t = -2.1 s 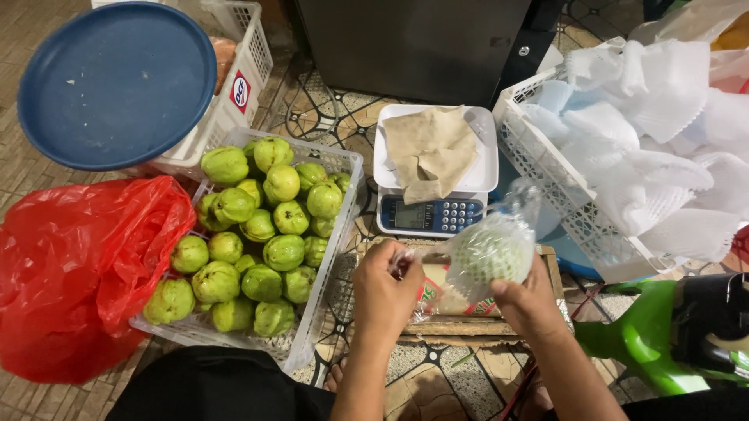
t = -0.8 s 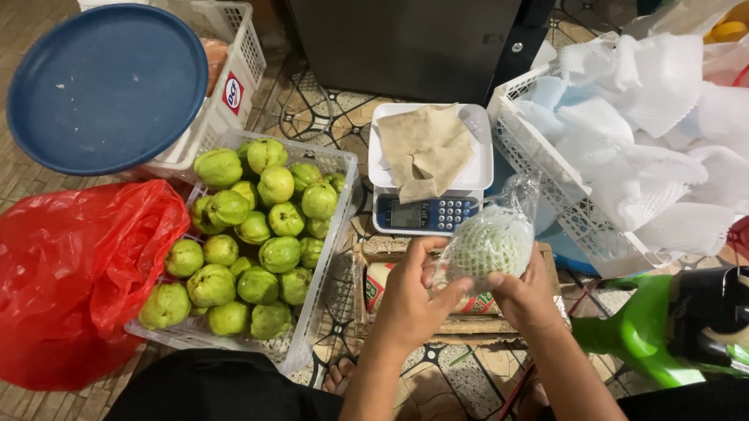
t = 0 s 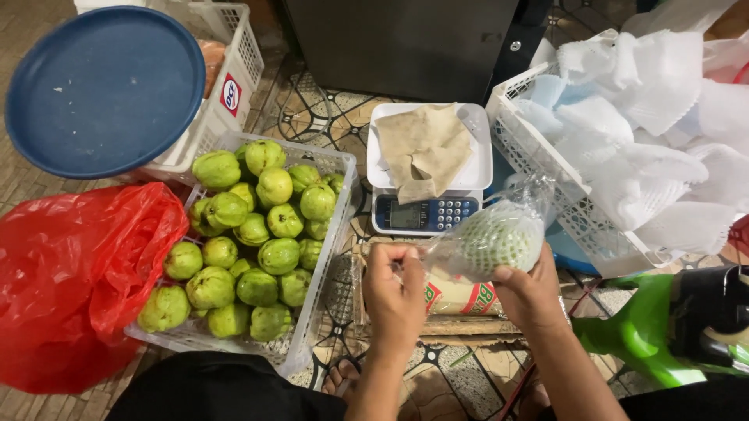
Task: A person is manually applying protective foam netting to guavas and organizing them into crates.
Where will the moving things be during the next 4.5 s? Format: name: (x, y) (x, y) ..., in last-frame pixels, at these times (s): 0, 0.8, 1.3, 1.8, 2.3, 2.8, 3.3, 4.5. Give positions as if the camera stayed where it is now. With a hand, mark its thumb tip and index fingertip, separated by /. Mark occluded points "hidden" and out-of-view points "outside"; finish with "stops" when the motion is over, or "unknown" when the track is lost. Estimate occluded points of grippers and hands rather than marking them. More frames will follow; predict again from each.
guava in foam net and clear plastic wrap: (500, 242) (496, 236) (517, 229) (475, 260) (468, 340) (480, 363) (497, 394) (458, 316)
left hand: (409, 256)/(410, 261) (437, 267)/(437, 264) (432, 260)/(431, 241) (411, 247)/(425, 230) (431, 270)/(446, 258) (404, 273)/(426, 272) (427, 326)/(431, 324) (398, 253)/(412, 253)
right hand: (492, 274)/(500, 213) (493, 262)/(492, 212) (529, 240)/(510, 209) (518, 259)/(464, 219) (484, 325)/(425, 302) (499, 331)/(428, 335) (510, 341)/(428, 359) (487, 263)/(430, 275)

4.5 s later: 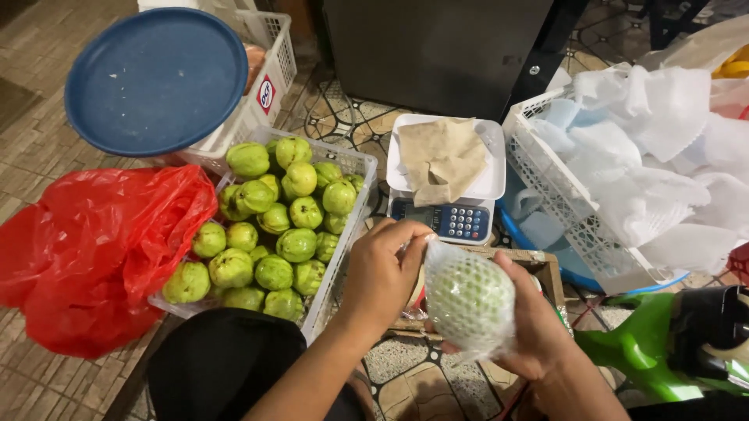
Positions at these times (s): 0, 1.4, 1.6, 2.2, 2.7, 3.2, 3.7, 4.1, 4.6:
guava in foam net and clear plastic wrap: (470, 301) (453, 281) (459, 275) (476, 259) (487, 261) (514, 262) (526, 257) (527, 268) (515, 287)
left hand: (420, 238)/(432, 239) (385, 247)/(417, 221) (429, 288)/(427, 237) (422, 243)/(431, 222) (510, 311)/(476, 232) (520, 319)/(514, 203) (521, 294)/(518, 220) (526, 305)/(516, 216) (482, 227)/(486, 228)
right hand: (500, 254)/(445, 265) (477, 275)/(446, 259) (471, 287)/(458, 248) (485, 298)/(513, 207) (508, 291)/(496, 226) (531, 291)/(523, 227) (543, 292)/(530, 216) (569, 283)/(517, 232) (548, 286)/(497, 246)

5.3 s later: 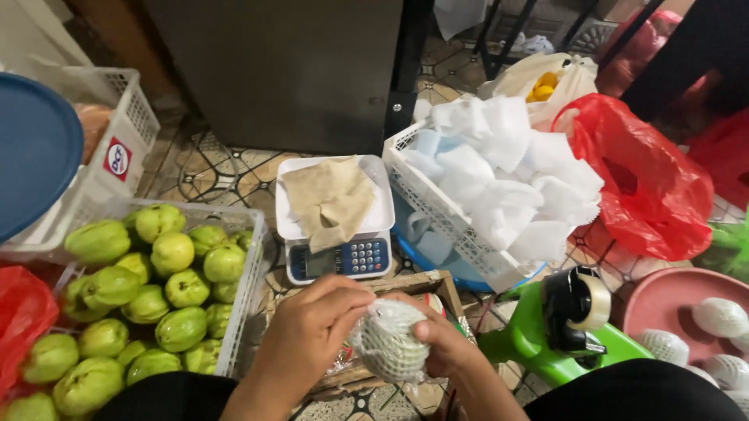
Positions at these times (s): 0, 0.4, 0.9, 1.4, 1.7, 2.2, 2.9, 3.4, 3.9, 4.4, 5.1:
guava in foam net and clear plastic wrap: (391, 339) (397, 336) (409, 332) (405, 332) (410, 339) (398, 349) (363, 340) (365, 339) (371, 372) (377, 381) (370, 385)
left hand: (364, 308)/(374, 294) (355, 292)/(357, 287) (378, 326)/(379, 295) (362, 285)/(358, 286) (356, 310)/(381, 302) (327, 316)/(338, 321) (349, 293)/(329, 305) (318, 301)/(314, 303) (356, 312)/(355, 315) (354, 306)/(360, 299) (354, 311)/(357, 296)
right hand: (417, 328)/(377, 311) (422, 321)/(381, 308) (436, 315)/(393, 300) (438, 312)/(382, 302) (434, 312)/(382, 315) (420, 311)/(370, 331) (380, 343)/(374, 315) (356, 370)/(361, 302) (391, 315)/(341, 336) (377, 321)/(375, 314) (380, 327)/(354, 322)

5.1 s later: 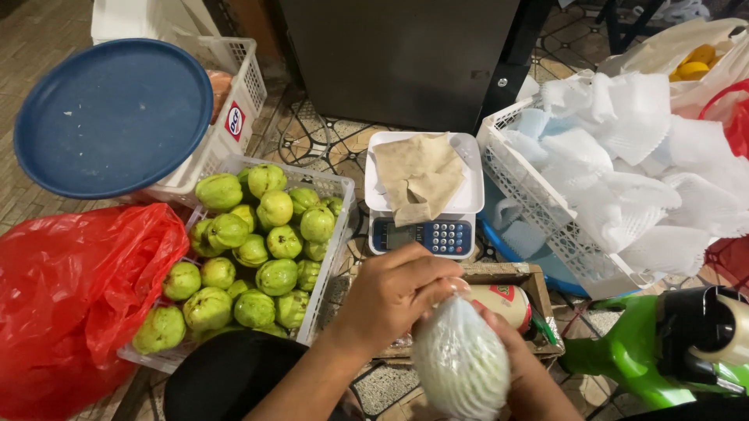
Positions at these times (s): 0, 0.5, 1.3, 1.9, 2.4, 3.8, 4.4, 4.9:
guava in foam net and clear plastic wrap: (461, 360) (450, 325) (421, 295) (417, 313) (601, 241) (631, 409) (645, 406) (657, 389)
left hand: (454, 285)/(460, 271) (427, 271)/(429, 261) (409, 278)/(398, 261) (391, 294)/(415, 296) (562, 206)/(596, 224) outside/(658, 363) outside/(664, 363) (710, 408)/(673, 366)
right hand: (474, 307)/(443, 297) (465, 341)/(439, 282) (419, 310)/(421, 262) (448, 335)/(445, 269) outside (687, 364)/(677, 367) (693, 399)/(678, 409) (671, 385)/(666, 395)

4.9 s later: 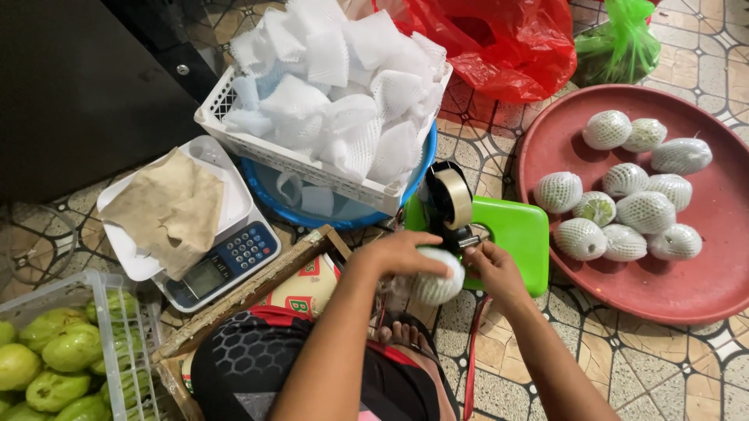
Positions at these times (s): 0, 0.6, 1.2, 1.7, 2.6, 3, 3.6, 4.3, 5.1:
guava in foam net and clear plastic wrap: (434, 276) (444, 244) (439, 239) (440, 240) (439, 231) (443, 228) (418, 215) (201, 350) (209, 359)
left hand: (458, 274)/(446, 243) (441, 224)/(445, 213) (422, 211)/(441, 203) (455, 220)/(449, 209) (440, 215)/(441, 202) (428, 214)/(443, 195) (394, 216)/(407, 176) (139, 391)/(153, 317) (91, 343)/(118, 344)
right hand: (465, 249)/(467, 259) (476, 263)/(476, 256) (454, 227)/(476, 245) (460, 215)/(476, 230) (444, 226)/(473, 222) (455, 225)/(472, 193) (480, 198)/(459, 188) (239, 398)/(188, 264) (249, 399)/(237, 280)

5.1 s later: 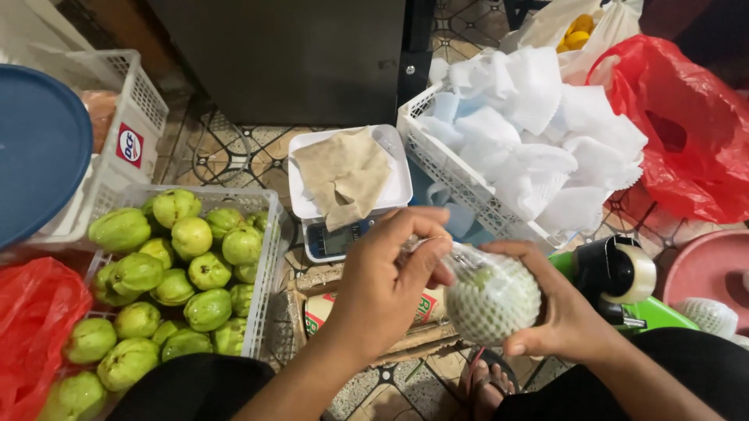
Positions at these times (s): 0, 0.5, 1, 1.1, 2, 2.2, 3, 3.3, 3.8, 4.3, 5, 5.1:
guava in foam net and clear plastic wrap: (491, 298) (504, 310) (506, 301) (507, 297) (510, 287) (511, 292) (524, 304) (515, 316) (472, 287) (461, 298) (477, 288) (499, 307)
left hand: (443, 241)/(444, 252) (479, 336)/(478, 280) (479, 285)/(478, 290) (484, 300)/(486, 264) (481, 323)/(501, 254) (445, 296)/(469, 273) (464, 301)/(490, 271) (461, 284)/(457, 280) (434, 254)/(432, 236) (445, 267)/(432, 255) (452, 252)/(458, 239) (464, 257)/(467, 243)
right hand: (507, 348)/(484, 248) (522, 364)/(478, 245) (534, 335)/(494, 247) (542, 324)/(498, 253) (517, 333)/(501, 238) (531, 316)/(486, 253) (549, 266)/(484, 284) (534, 281)/(474, 289) (473, 342)/(491, 251) (478, 296)/(452, 265) (497, 245)/(481, 252) (493, 247)/(485, 251)

